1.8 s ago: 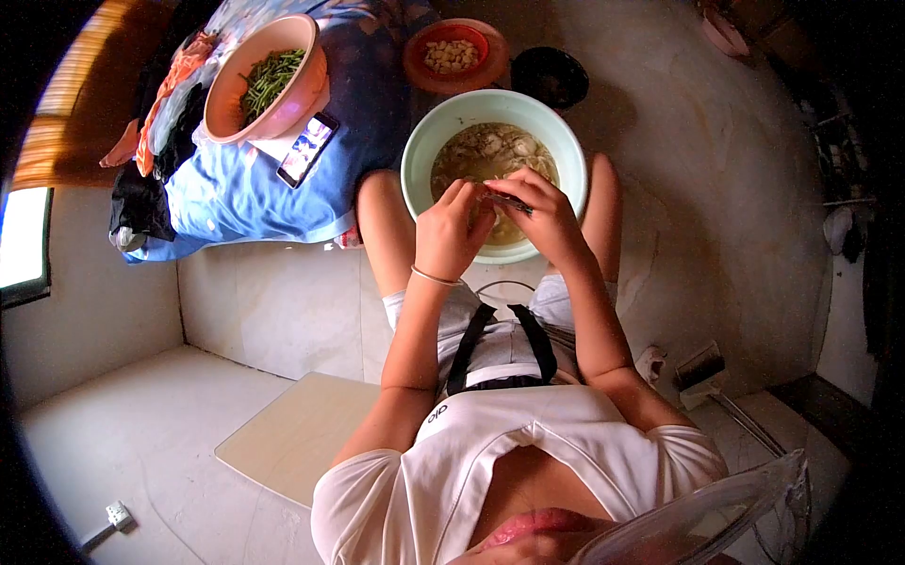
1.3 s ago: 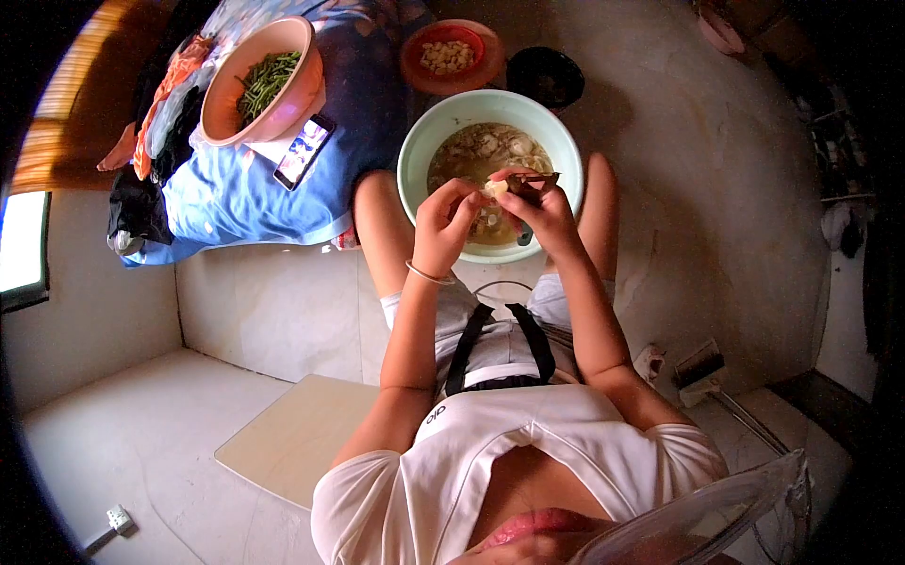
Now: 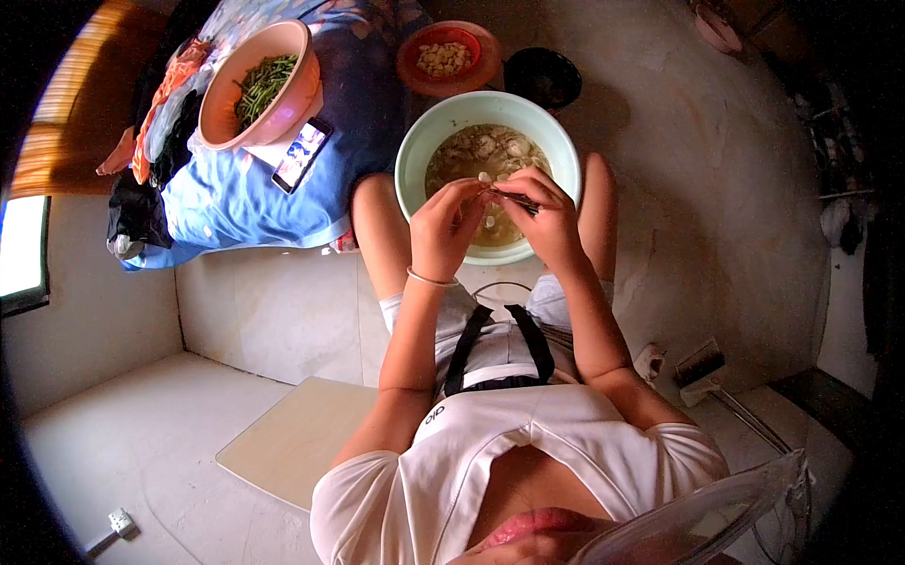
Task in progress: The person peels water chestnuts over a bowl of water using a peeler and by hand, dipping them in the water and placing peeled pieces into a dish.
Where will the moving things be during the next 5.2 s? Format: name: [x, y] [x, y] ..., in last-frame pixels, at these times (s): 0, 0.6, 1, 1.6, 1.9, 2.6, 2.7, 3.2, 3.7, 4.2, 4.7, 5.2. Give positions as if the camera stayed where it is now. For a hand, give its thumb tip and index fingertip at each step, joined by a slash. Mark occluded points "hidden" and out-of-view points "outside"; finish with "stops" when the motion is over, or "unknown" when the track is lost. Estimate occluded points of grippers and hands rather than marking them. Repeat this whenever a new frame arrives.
metal peeler with teal handle: [520, 202] [523, 200] [524, 200] [533, 201] [529, 202] [530, 202] [528, 202] [525, 206] [541, 198] [539, 204] [528, 207] [527, 208]
small pale water chestnut: [489, 191] [492, 191] [495, 190] [499, 188] [495, 190] [494, 192] [495, 189] [504, 192] [517, 177] [514, 186] [498, 198] [494, 201]
left hand: [483, 195]/[479, 182] [477, 198]/[476, 186] [475, 194]/[474, 183] [466, 186]/[458, 186] [479, 195]/[475, 187] [481, 197]/[478, 192] [482, 196]/[479, 189] [484, 197]/[482, 189] [456, 188]/[463, 190] [467, 181]/[463, 175] [486, 197]/[491, 190] [463, 186]/[472, 195]
right hand: [500, 196]/[502, 183] [499, 198]/[501, 185] [498, 196]/[501, 185] [514, 182]/[500, 180] [509, 185]/[498, 179] [505, 193]/[497, 185] [505, 190]/[498, 180] [502, 200]/[492, 186] [530, 177]/[519, 159] [528, 187]/[514, 169] [499, 199]/[496, 194] [506, 197]/[497, 190]

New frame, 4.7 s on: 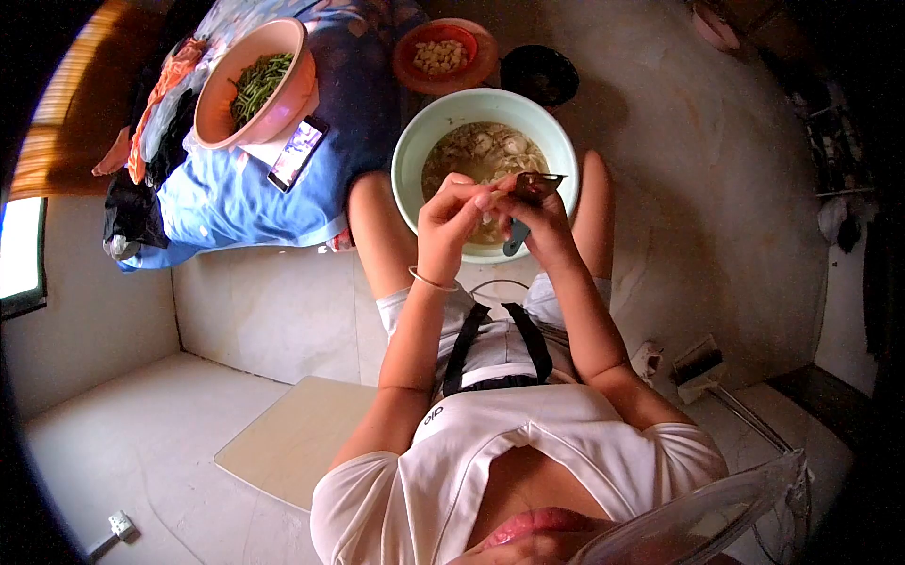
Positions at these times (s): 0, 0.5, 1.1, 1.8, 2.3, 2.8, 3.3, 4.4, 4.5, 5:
metal peeler with teal handle: [526, 206] [524, 207] [519, 206] [530, 190] [497, 189] [507, 180] [497, 100] [461, 151] [480, 160] [514, 206]
small pale water chestnut: [495, 196] [492, 200] [486, 195] [505, 178] [493, 144] [481, 114] [471, 90] hidden hidden hidden
left hand: [484, 196]/[488, 188] [460, 185]/[469, 194] [475, 187]/[466, 193] [480, 170]/[477, 167] [468, 183]/[464, 182] [461, 179]/[461, 172] [459, 168]/[464, 147] [432, 140]/[448, 126] [434, 153]/[449, 135] [471, 194]/[472, 183]
right hand: [496, 197]/[494, 193] [503, 195]/[495, 189] [497, 190]/[486, 180] [510, 177]/[503, 174] [510, 194]/[509, 192] [503, 177]/[510, 167] [466, 89]/[471, 91] [448, 153]/[448, 138] [459, 162]/[462, 148] [488, 201]/[491, 177]

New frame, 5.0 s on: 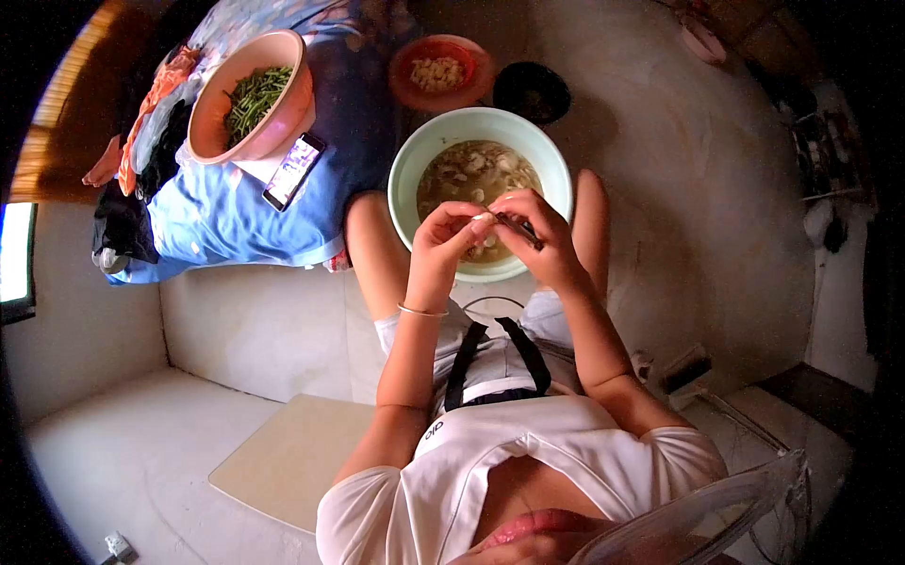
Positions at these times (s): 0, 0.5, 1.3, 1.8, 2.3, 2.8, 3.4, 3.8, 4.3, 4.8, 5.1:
metal peeler with teal handle: [520, 230] [515, 256] [512, 266] [513, 261] [517, 262] [513, 263] [511, 265] [512, 266] [520, 238] stops
small pale water chestnut: [485, 216] [472, 233] [477, 233] [480, 228] [484, 229] [474, 224] [474, 228] [474, 230] [485, 226] stops
left hand: [478, 218]/[478, 206] [457, 219]/[465, 215] [471, 228]/[470, 232] [469, 223]/[474, 223] [476, 222]/[479, 223] [465, 212]/[471, 215] [467, 220]/[469, 225] [466, 218]/[469, 222] [472, 219]/[473, 222] [475, 220]/[478, 221] [473, 222]/[482, 220]
right hand: [494, 225]/[499, 201] [494, 248]/[492, 260] [493, 247]/[488, 270] [496, 243]/[489, 259] [500, 244]/[493, 262] [495, 243]/[503, 277] [493, 239]/[498, 273] [492, 247]/[487, 256] [496, 222]/[494, 202] stops

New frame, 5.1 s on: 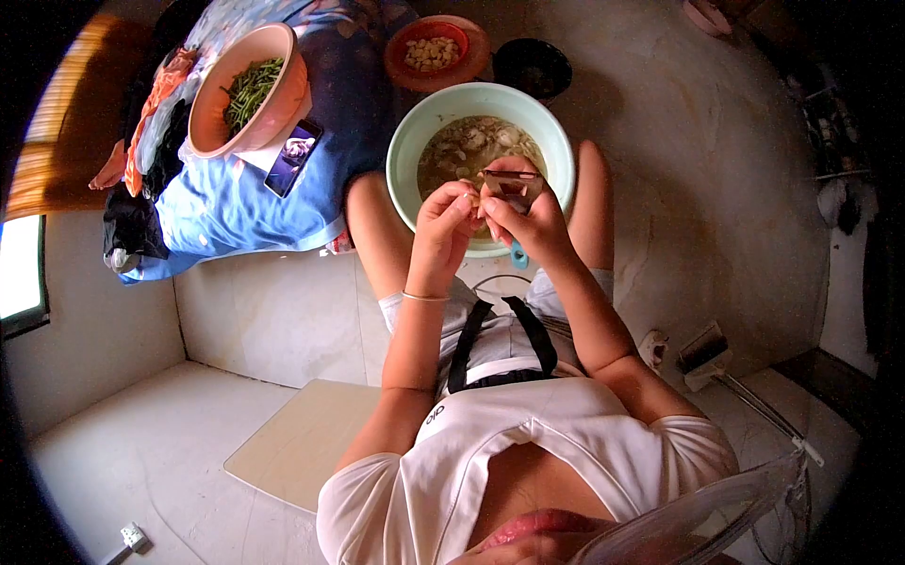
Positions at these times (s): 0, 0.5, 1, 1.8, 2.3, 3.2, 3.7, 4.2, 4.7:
metal peeler with teal handle: [515, 206] [515, 205] [508, 203] [518, 198] [529, 194] [507, 190] [503, 193] stops
small pale water chestnut: [477, 202] [473, 191] [462, 188] [489, 191] [498, 186] [484, 179] [479, 184] stops
left hand: [462, 193]/[472, 192] [449, 186]/[474, 183] [441, 181]/[456, 182] [476, 192]/[495, 198] [475, 188]/[476, 190] [473, 187]/[473, 179] [472, 189]/[470, 185] stops

